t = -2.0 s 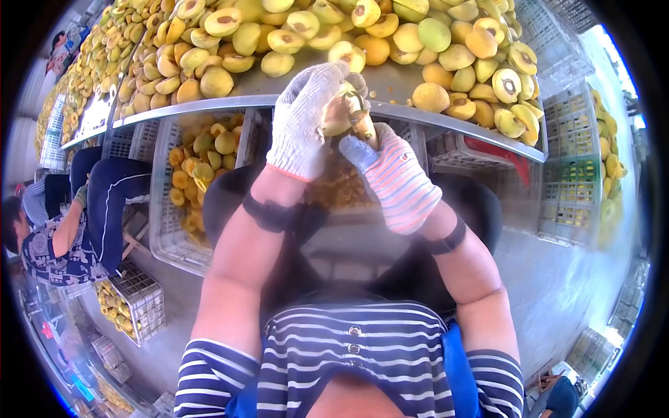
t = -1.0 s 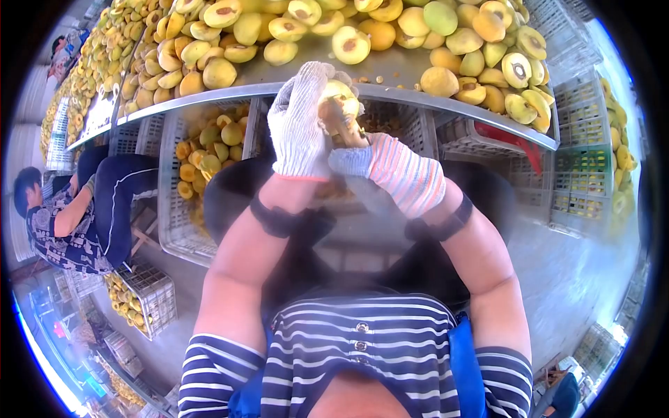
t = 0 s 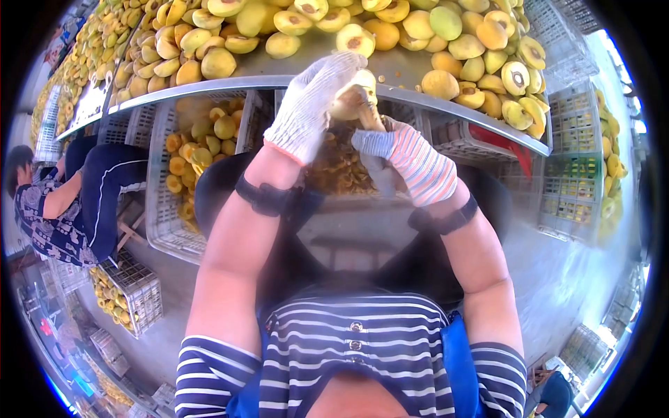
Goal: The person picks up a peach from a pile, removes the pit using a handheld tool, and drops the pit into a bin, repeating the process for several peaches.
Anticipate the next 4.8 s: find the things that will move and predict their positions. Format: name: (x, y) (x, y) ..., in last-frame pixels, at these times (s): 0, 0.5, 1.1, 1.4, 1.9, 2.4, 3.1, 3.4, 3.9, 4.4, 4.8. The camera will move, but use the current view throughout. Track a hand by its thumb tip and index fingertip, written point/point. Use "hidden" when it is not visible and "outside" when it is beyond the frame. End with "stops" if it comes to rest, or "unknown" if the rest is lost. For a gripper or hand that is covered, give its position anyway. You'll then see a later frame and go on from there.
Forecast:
wooden-handled pitting tool: (369, 115) (365, 132) (367, 153) (375, 161) (379, 147) (384, 132) (393, 138) (397, 148) (385, 114) (373, 124) (373, 143)
yellow peach half: (353, 94) (378, 106) (347, 118) hidden hidden hidden hidden hidden hidden hidden hidden
yellow peach half: (282, 45) (282, 45) (282, 45) (282, 45) (313, 60) (351, 83) (371, 98) (353, 81) (366, 92) (371, 93) (380, 120)
left hand: (347, 59)/(363, 67) (384, 76)/(383, 75) (352, 79)/(369, 88) (214, 92)/(193, 87) (301, 35)/(271, 31) (376, 94)/(359, 63) (394, 102)/(379, 77) (369, 66)/(368, 65) (346, 45)/(376, 68) (361, 61)/(377, 74) (389, 71)/(398, 90)
right hand: (351, 140)/(361, 148) (364, 168)/(346, 161) (359, 193)/(357, 185) (372, 194)/(375, 174) (428, 205)/(426, 199) (378, 150)/(392, 138) (394, 149)/(408, 137) (404, 159)/(414, 147) (377, 134)/(386, 121) (354, 149)/(359, 132) (364, 171)/(361, 172)

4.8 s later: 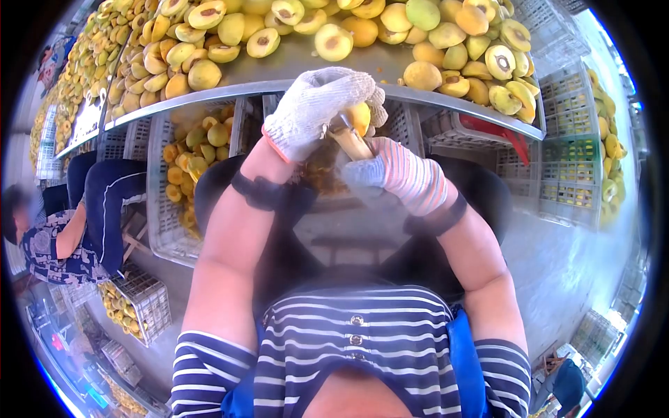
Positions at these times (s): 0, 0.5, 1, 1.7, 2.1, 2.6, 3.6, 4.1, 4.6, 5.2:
wooden-handled pitting tool: (350, 141) (388, 130) (415, 85) (354, 99) (349, 108) (345, 119) (345, 119) (355, 131) (364, 119) (363, 82)
yellow peach half: (333, 43) (333, 43) (366, 68) (328, 82) (330, 85) (340, 90) (352, 88) (232, 111) hidden hidden
yellow peach half: (262, 43) (262, 43) (262, 43) (262, 43) (262, 43) (262, 43) (262, 43) (262, 43) (268, 41) (329, 91)
left hand: (358, 68)/(372, 86) (259, 70)/(221, 43) (356, 86)/(360, 50) (323, 63)/(335, 47) (339, 70)/(344, 59) (328, 58)/(340, 59) (340, 60)/(350, 61) (211, 80)/(229, 77) (285, 48)/(269, 30) (336, 80)/(325, 48)
right hand: (342, 170)/(341, 171) (377, 155)/(388, 141) (393, 95)/(394, 96) (340, 119)/(356, 98) (326, 132)/(331, 111) (323, 140)/(318, 122) (325, 141)/(318, 133) (346, 161)/(349, 145) (348, 139)/(356, 123) (336, 99)/(338, 88)

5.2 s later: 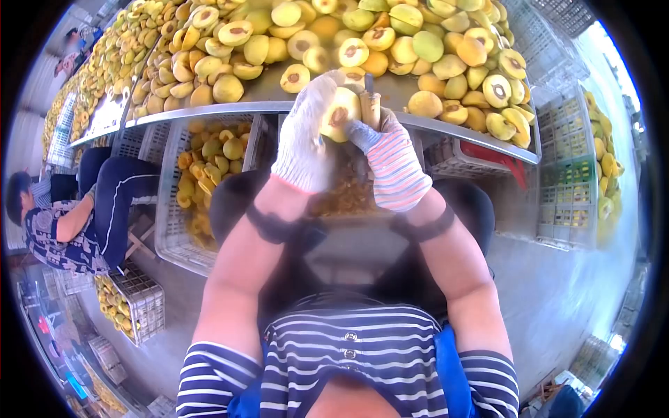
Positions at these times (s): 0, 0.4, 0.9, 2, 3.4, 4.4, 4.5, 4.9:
wooden-handled pitting tool: (370, 107) (352, 129) (345, 147) (337, 152) (388, 109) (356, 142) (356, 145) (344, 151)
yellow peach half: (295, 77) (295, 77) (295, 77) (295, 77) (357, 116) (345, 119) (344, 121) (338, 122)
left hand: (348, 102)/(340, 75) (328, 80)/(336, 78) (339, 83)/(347, 93) (332, 86)/(345, 96) (355, 112)/(362, 82) (339, 81)/(351, 98) (341, 81)/(353, 102) (325, 82)/(342, 101)
right hand: (347, 120)/(348, 111) (345, 152)/(353, 126) (341, 168)/(340, 155) (318, 176)/(308, 168) (363, 114)/(360, 114) (351, 153)/(362, 142) (352, 154)/(364, 144) (327, 164)/(333, 155)

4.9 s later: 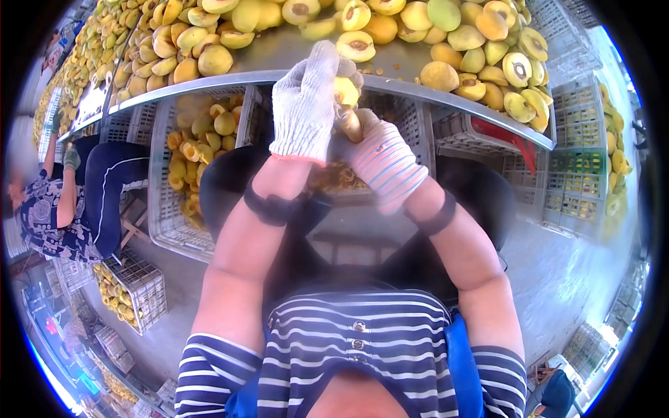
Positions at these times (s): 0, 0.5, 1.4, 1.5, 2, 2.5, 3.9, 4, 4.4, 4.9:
wooden-handled pitting tool: (350, 125) (356, 130) (378, 141) (383, 139) (355, 143) (414, 124) (352, 104) (351, 108) (352, 113) (374, 141)
yellow peach half: (345, 93) (346, 101) (308, 103) (266, 111) (345, 104) hidden hidden hidden hidden hidden
yellow peach half: (355, 46) (355, 46) (355, 46) (355, 46) (355, 46) (355, 46) (333, 68) (337, 70) (353, 81) (231, 107)
left hand: (330, 46)/(350, 69) (340, 49)/(363, 78) (258, 41)/(317, 68) (212, 53)/(276, 70) (319, 39)/(368, 69) (249, 75)/(201, 65) (320, 45)/(330, 43) (326, 46)/(334, 44) (347, 40)/(355, 49) (226, 58)/(239, 61)
right hand: (331, 140)/(337, 130) (340, 155)/(342, 135) (368, 172)/(374, 159) (369, 172)/(376, 156) (337, 181)/(334, 168) (391, 157)/(395, 142) (338, 125)/(340, 102) (328, 121)/(329, 105) (321, 133)/(318, 109) (371, 166)/(376, 151)

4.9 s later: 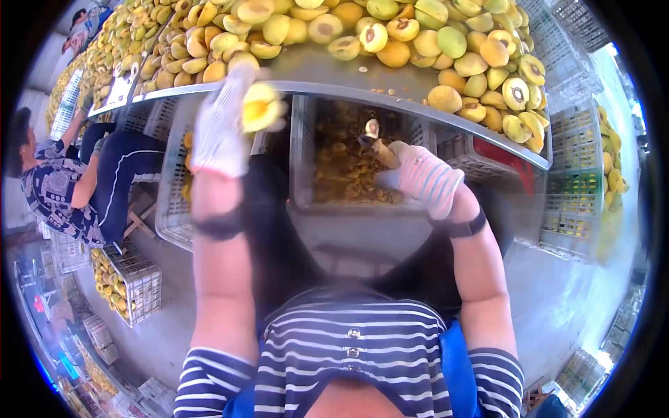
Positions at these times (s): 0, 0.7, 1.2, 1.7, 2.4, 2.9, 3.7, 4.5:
wooden-handled pitting tool: (383, 153) (432, 99) (418, 93) (392, 93) (369, 135) (381, 128) (363, 180) (420, 122)
yellow peach half: (344, 47) (375, 63) (395, 115) (359, 95) (360, 106) (380, 102) (334, 128) hidden
yellow peach half: hidden hidden (343, 42) (343, 42) (343, 42) (343, 42) (343, 42) (355, 54)
left hand: (262, 64)/(272, 69) (374, 81)/(369, 50) (394, 100)/(397, 85) (342, 69)/(357, 63) (353, 60)/(370, 83) (373, 81)/(381, 74) (329, 77)/(361, 104) (370, 58)/(346, 34)
right hand: (379, 174)/(384, 162) (418, 95)/(415, 108) (407, 91)/(392, 91) (376, 92)/(376, 90) (366, 147)/(381, 136) (362, 147)/(356, 142) (367, 208)/(361, 195) (399, 131)/(410, 126)

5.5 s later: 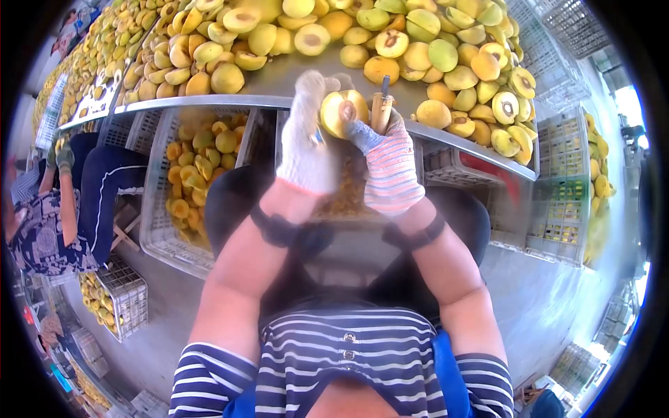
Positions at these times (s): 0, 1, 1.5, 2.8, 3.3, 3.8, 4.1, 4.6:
wooden-handled pitting tool: (382, 111) (351, 146) (364, 134) (351, 152) (345, 156) (360, 165) (380, 142) (412, 157)
yellow peach half: (343, 113) (342, 116) (339, 116) (345, 123) (345, 128) (337, 126) (356, 150) hidden
left hand: (308, 82)/(340, 85) (327, 76)/(349, 91) (330, 81)/(347, 85) (328, 81)/(348, 98) (339, 85)/(355, 105) (314, 71)/(351, 95) (334, 99)/(360, 119) (263, 94)/(224, 74)
right hand: (348, 109)/(355, 99) (352, 161)/(367, 143) (348, 153)/(362, 134) (335, 166)/(340, 149) (325, 179)/(319, 157) (346, 199)/(352, 190) (350, 163)/(360, 146) (399, 176)/(413, 160)

